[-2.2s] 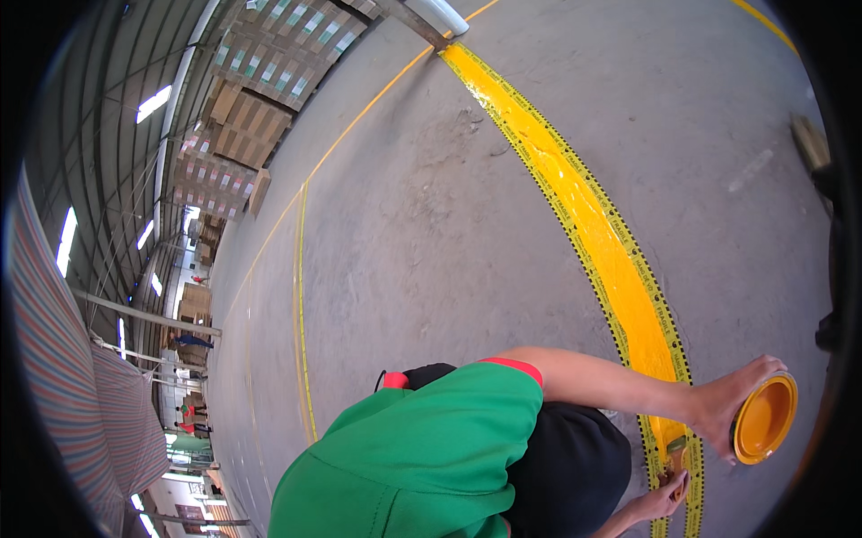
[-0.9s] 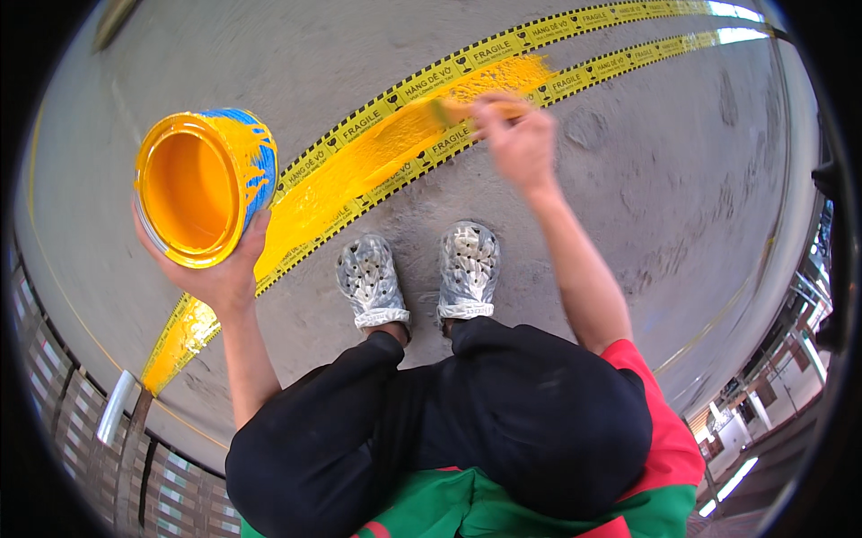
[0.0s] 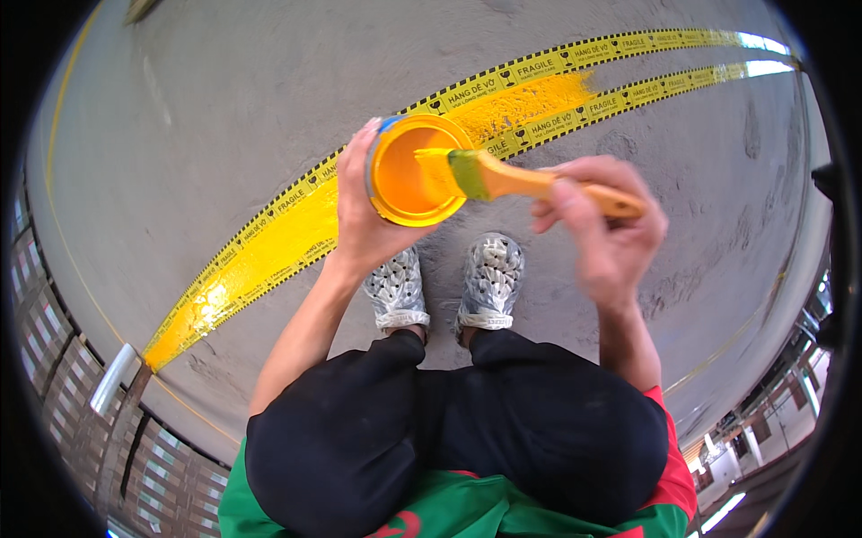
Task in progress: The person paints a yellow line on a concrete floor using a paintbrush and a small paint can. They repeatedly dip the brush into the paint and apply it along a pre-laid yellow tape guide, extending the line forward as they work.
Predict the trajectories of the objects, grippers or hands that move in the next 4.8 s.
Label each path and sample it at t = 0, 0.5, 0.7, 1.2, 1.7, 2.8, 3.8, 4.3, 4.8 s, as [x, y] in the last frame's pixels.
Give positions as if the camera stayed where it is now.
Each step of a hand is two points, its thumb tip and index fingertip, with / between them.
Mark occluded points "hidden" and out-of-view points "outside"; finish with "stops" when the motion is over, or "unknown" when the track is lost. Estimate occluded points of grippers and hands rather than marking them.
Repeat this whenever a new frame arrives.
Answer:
small can of yellow paint: [419, 169] [442, 151] [440, 138] [372, 168] [324, 167] [327, 169] [312, 173] [280, 160] [254, 95]
wooden-handled paintbrush: [512, 180] [544, 148] [574, 130] [570, 114] [608, 102] [489, 143] [591, 102] [534, 110] [524, 135]
left hand: [441, 205]/[376, 129] [458, 187]/[407, 109] [457, 172]/[403, 99] [416, 200]/[324, 141] [378, 197]/[267, 152] [379, 196]/[269, 150] [367, 197]/[251, 161] [339, 180]/[217, 156] [325, 124]/[191, 87]
right hand: [557, 189]/[555, 176] [607, 144]/[593, 136] [634, 130]/[620, 124] [561, 120]/[563, 109] [602, 103]/[604, 96] [493, 140]/[490, 146] [585, 102]/[585, 97] [540, 104]/[537, 103] [544, 138]/[540, 135]

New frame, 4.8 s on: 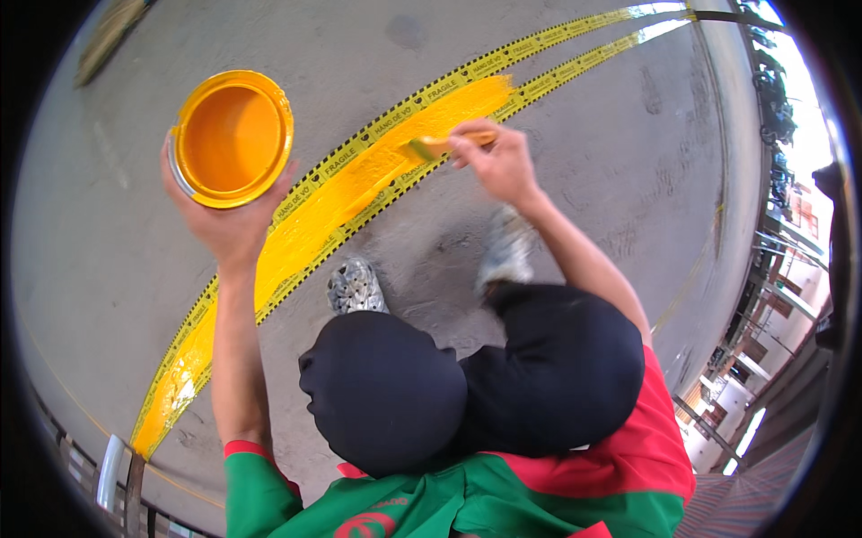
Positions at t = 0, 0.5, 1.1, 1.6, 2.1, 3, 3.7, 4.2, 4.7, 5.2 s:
small can of yellow paint: [230, 140] [237, 85] [316, 39] [529, 70] [517, 79] [450, 73] [444, 68] stops
wooden-handled paintbrush: [442, 145] [547, 71] [520, 82] [607, 65] [577, 66] [520, 83] [555, 67] [504, 105] [561, 61] [608, 44]
left hand: [288, 161]/[177, 135] [273, 105]/[188, 78] [359, 73]/[256, 14] [529, 101]/[519, 33] [519, 109]/[504, 46] [476, 97]/[421, 49] [471, 91]/[412, 48] stops
right hand: [458, 144]/[454, 142] [550, 73]/[549, 69] [524, 81]/[520, 79] [630, 69]/[624, 61] [605, 60]/[596, 57] [526, 83]/[521, 84] [564, 63]/[560, 63] [515, 100]/[516, 99] [561, 79]/[560, 69] [601, 44]/[601, 41]

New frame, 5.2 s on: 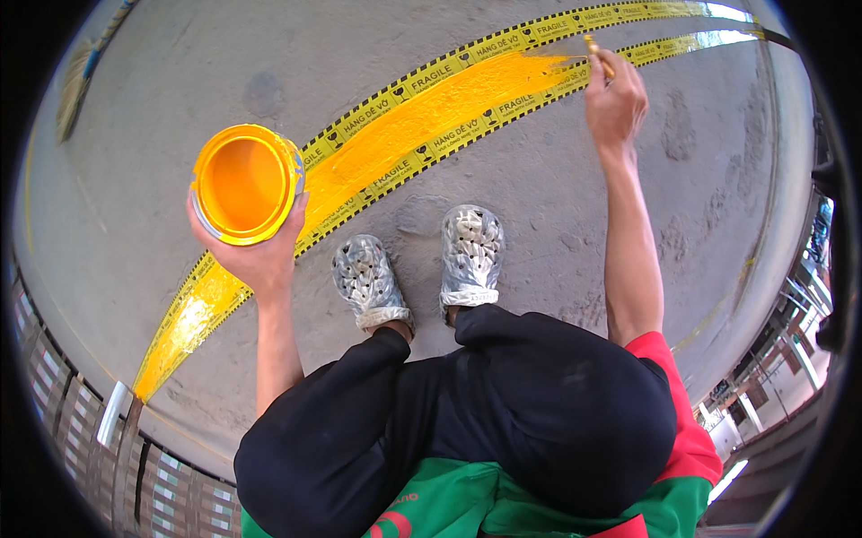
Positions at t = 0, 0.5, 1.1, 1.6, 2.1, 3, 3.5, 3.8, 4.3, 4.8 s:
small can of yellow paint: [248, 184] [243, 186] [224, 188] [211, 183] [221, 133] [199, 134] outside outside outside outside
wooden-handled paintbrush: [598, 58] [393, 155] [348, 172] [611, 58] [509, 91] [606, 47] [554, 79] [668, 47] [599, 58] [563, 85]
left hand: [299, 194]/[197, 183] [290, 192]/[193, 183] [274, 193]/[175, 193] [263, 186]/[165, 190] [284, 145]/[170, 135] [248, 125]/[150, 150] [502, 26]/outside [569, 33]/outside [572, 49]/outside [574, 46]/outside
right hand: [584, 58]/[588, 52] [406, 152]/[409, 146] [357, 184]/[357, 171] [598, 52]/[599, 48] [527, 80]/[524, 79] [611, 41]/[606, 37] [565, 81]/[558, 71] [662, 45]/[660, 45] [614, 61]/[607, 57] [577, 90]/[571, 80]

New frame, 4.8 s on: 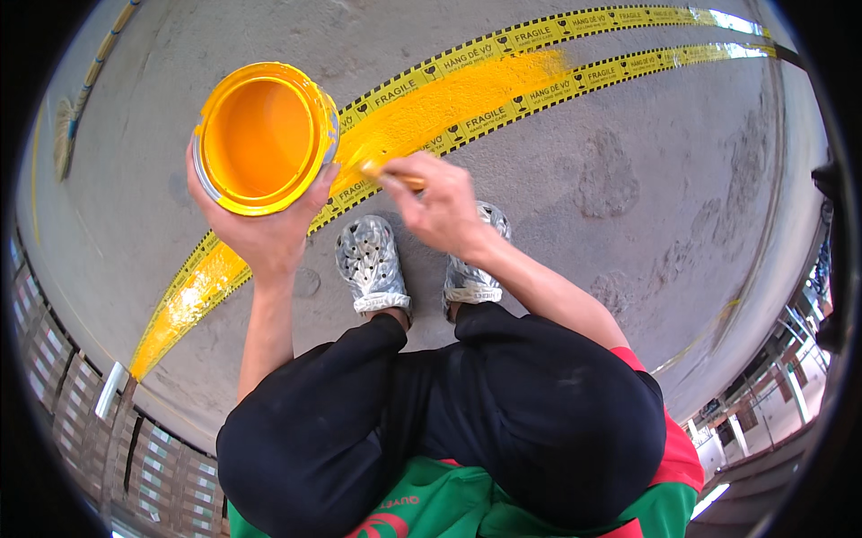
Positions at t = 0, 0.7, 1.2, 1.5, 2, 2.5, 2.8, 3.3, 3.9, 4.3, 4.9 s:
small can of yellow paint: [265, 139] [240, 157] [338, 142] [395, 142] [359, 133] [265, 142] [248, 149] [256, 142] [257, 146] [246, 151] [289, 134]
wooden-handled paintbrush: [384, 174] [345, 193] [587, 90] [448, 144] [524, 97] [443, 114] [435, 121] [372, 166] [418, 133] [594, 66] [524, 84]
left hand: [328, 166]/[204, 129] [304, 173]/[182, 153] [379, 177]/[277, 120] [418, 179]/[342, 105] [385, 162]/[313, 104] [321, 161]/[217, 135] [305, 163]/[197, 146] [319, 161]/[203, 138] [317, 165]/[202, 144] [304, 164]/[194, 147] [344, 162]/[228, 126]
right hand: [402, 176]/[396, 164] [360, 187]/[360, 179] [657, 115]/[646, 95] [483, 146]/[485, 125] [578, 89]/[567, 82] [441, 145]/[439, 130] [444, 119]/[446, 113] [390, 175]/[384, 160] [419, 165]/[412, 148] [589, 65]/[591, 60] [552, 80]/[549, 80]

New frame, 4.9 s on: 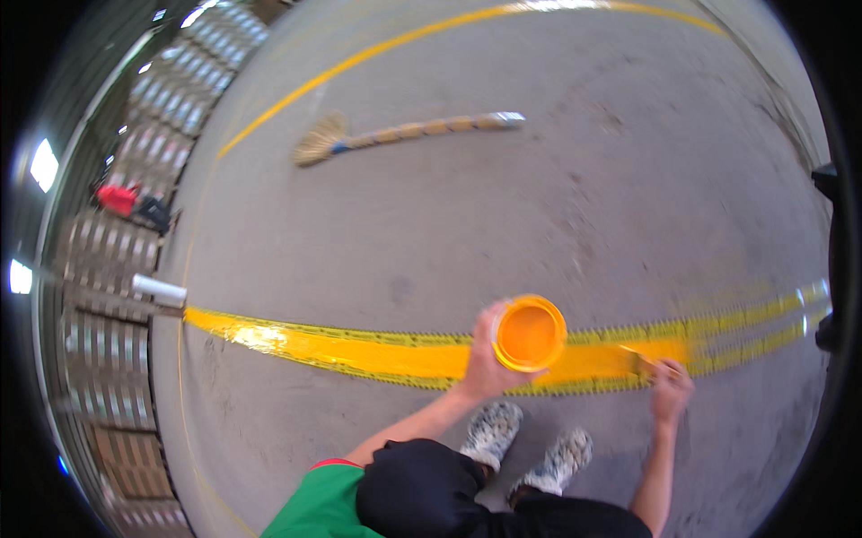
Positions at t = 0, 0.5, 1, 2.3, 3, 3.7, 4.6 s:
small can of yellow paint: [529, 334] [536, 335] [508, 333] [620, 323] [647, 301] [702, 296] [695, 340]
wooden-handled paintbrush: [644, 363] [605, 373] [719, 342] [716, 360] hidden hidden [735, 349]
left hand: [542, 365]/[506, 305] [550, 365]/[513, 306] [519, 362]/[492, 306] [626, 360]/[650, 301] [639, 331]/[657, 254] [694, 325]/[719, 263] [688, 369]/[696, 311]
right hand: [661, 365]/[660, 364] [616, 379]/[616, 379] [712, 346]/[709, 344] [731, 354]/[732, 352] [701, 302]/[701, 291] [722, 288]/[719, 284] [760, 348]/[754, 346]

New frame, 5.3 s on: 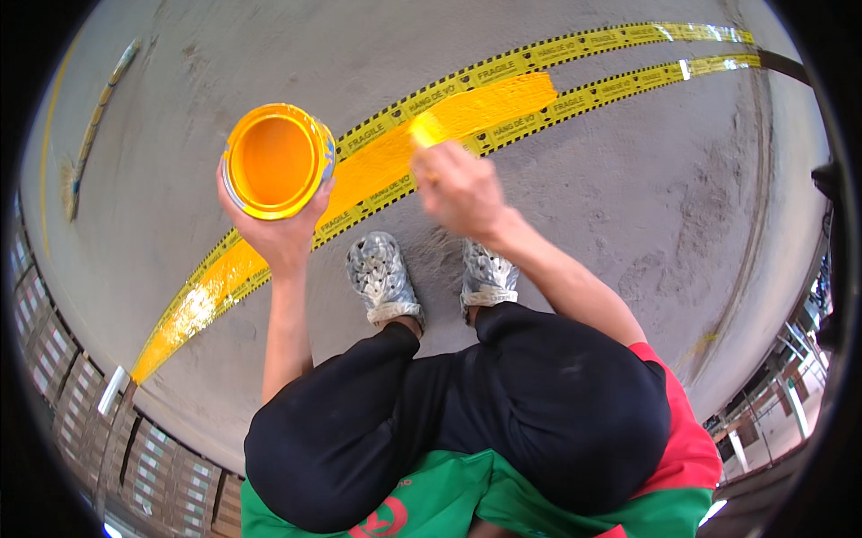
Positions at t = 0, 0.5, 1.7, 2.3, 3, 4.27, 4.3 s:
small can of yellow paint: [277, 161] [267, 164] [221, 174] [235, 148] [223, 166] [240, 159] [237, 160]
wooden-handled paintbrush: [431, 139] [564, 89] [310, 229] [503, 98] [565, 99] [517, 104] [541, 93]
left hand: [325, 177]/[230, 155] [313, 176]/[220, 159] [279, 180]/[176, 177] [307, 158]/[184, 154] [275, 172]/[178, 168] [283, 171]/[191, 159] [281, 172]/[190, 161]
right hand: [430, 161]/[426, 147] [550, 101]/[553, 94] [315, 228]/[314, 220] [503, 115]/[498, 100] [581, 97]/[578, 91] [531, 95]/[528, 94] [559, 84]/[555, 83]

